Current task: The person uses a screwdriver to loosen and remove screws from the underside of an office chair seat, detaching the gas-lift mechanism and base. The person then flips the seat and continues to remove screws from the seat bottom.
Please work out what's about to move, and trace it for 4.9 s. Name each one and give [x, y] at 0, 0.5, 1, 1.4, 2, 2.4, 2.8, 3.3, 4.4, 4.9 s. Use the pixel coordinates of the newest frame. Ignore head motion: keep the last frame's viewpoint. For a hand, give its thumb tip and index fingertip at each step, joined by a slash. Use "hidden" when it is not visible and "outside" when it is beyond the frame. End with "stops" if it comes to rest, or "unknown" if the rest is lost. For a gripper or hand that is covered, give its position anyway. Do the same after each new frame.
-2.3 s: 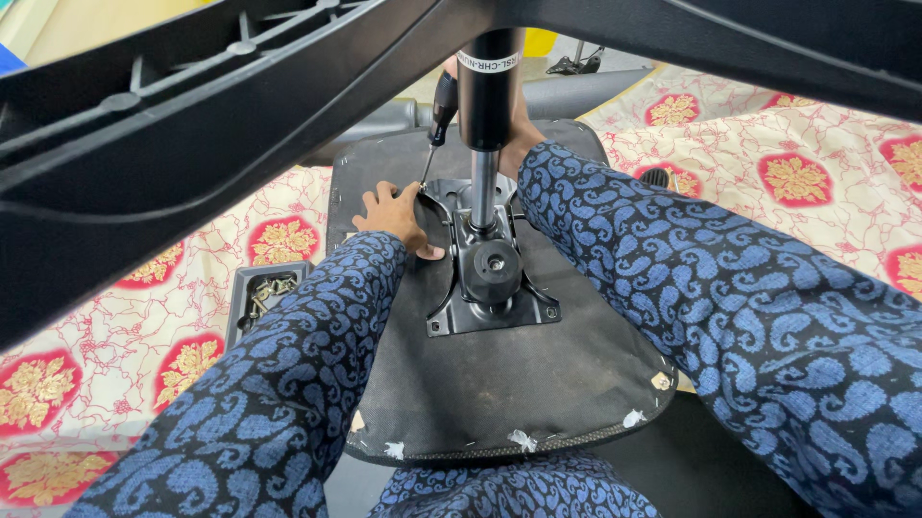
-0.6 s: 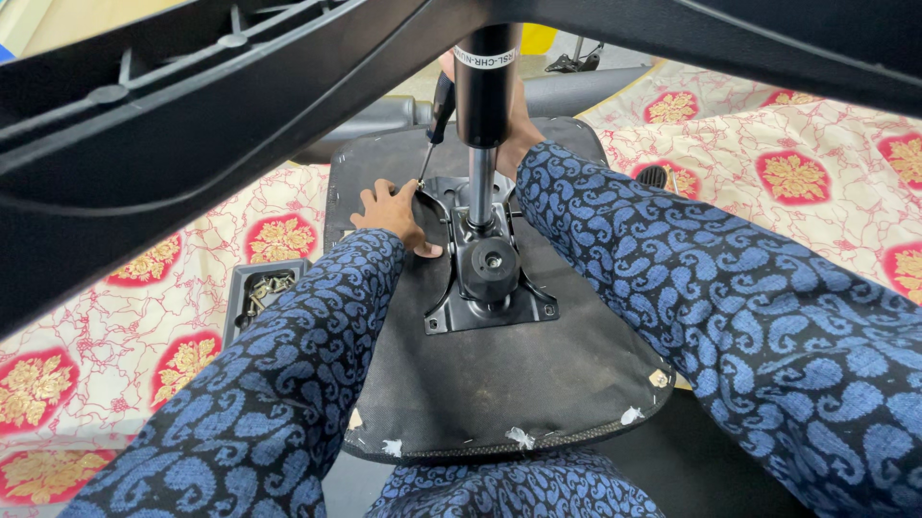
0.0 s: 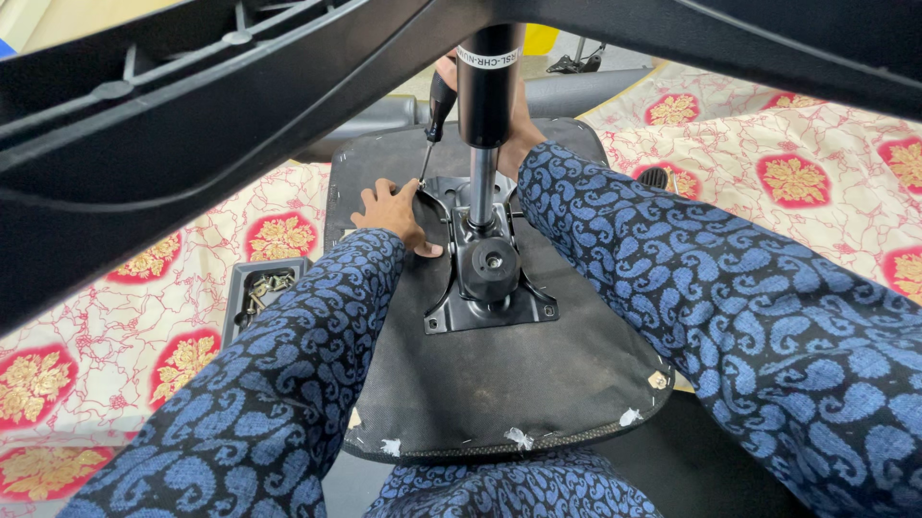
black-handled screwdriver: [435, 132] [433, 132] [433, 131] [436, 132] [437, 131] [434, 131] [436, 131] [439, 133] [639, 126] [673, 234]
right hand: [445, 63]/[453, 52] [472, 49]/[461, 57] [469, 55]/[461, 60] [483, 50]/[466, 62] [492, 52]/[471, 66] [487, 53]/[470, 61] [458, 66]/[460, 62] [455, 77]/[465, 82] [719, 157]/[700, 156] [657, 254]/[681, 278]

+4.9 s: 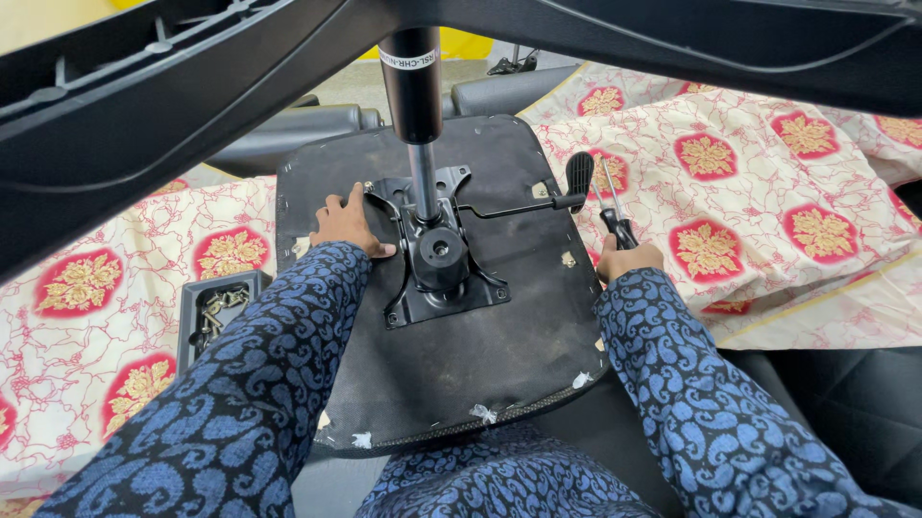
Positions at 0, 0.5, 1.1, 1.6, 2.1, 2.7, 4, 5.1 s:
left hand: [394, 254]/[357, 185] [394, 256]/[356, 185] [370, 194]/[370, 168] [366, 188]/[370, 183] [377, 181]/[360, 178] stops
right hand: [609, 242]/[633, 263] [594, 257]/[630, 269] [502, 196]/[507, 200] [497, 215]/[508, 204] [499, 214]/[505, 208] stops

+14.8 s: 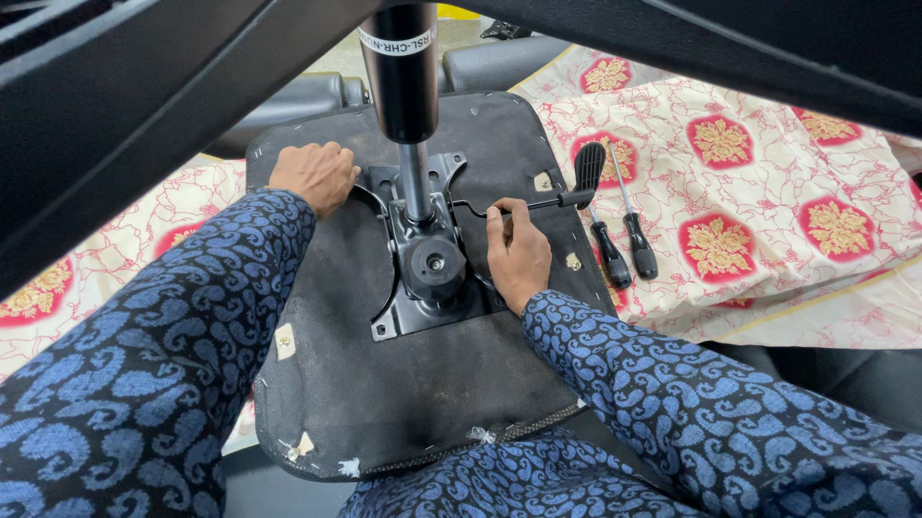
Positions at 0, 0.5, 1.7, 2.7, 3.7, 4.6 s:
left hand: [359, 168]/[338, 173] [354, 164]/[335, 171] [304, 229]/[299, 239] [215, 310]/[181, 302] [428, 166]/[381, 129] [427, 133]/[387, 110]
right hand: [493, 211]/[496, 210] [493, 211]/[498, 210] [499, 220]/[511, 199] [508, 262]/[530, 235] [442, 299]/[459, 243] [388, 263]/[434, 230]

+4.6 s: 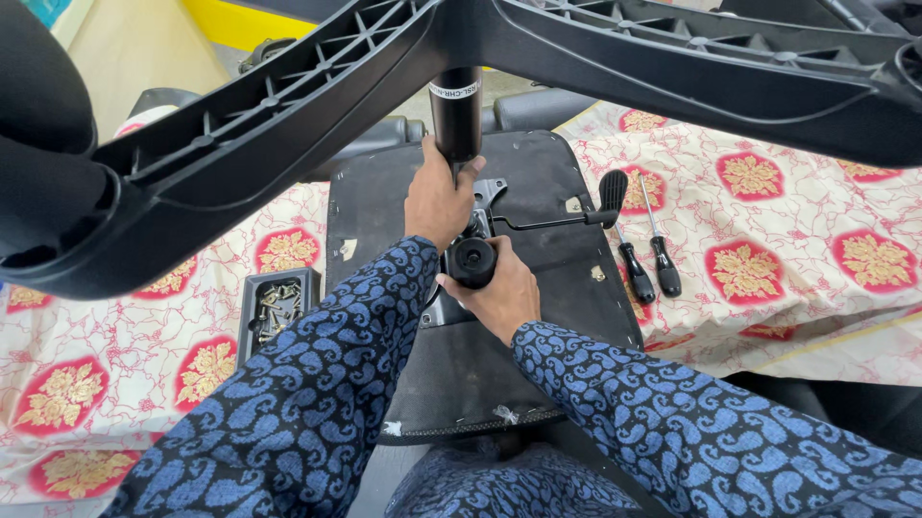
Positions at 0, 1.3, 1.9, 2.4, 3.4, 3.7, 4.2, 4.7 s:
chair base with gas lift and tilt mechanism: [458, 148] [427, 160] [168, 163] outside outside outside outside outside
left hand: [476, 162]/[440, 142] [461, 138]/[415, 100] [217, 135]/[172, 100] [57, 204]/outside [4, 250]/outside [43, 250]/[12, 242] [39, 243]/outside [65, 286]/outside
right hand: [440, 281]/[482, 250] [411, 290]/[452, 259] [299, 297]/[331, 250] [263, 314]/[291, 276] [266, 315]/[293, 286] [255, 317]/[284, 289] [262, 320]/[288, 294] [283, 315]/[298, 295]

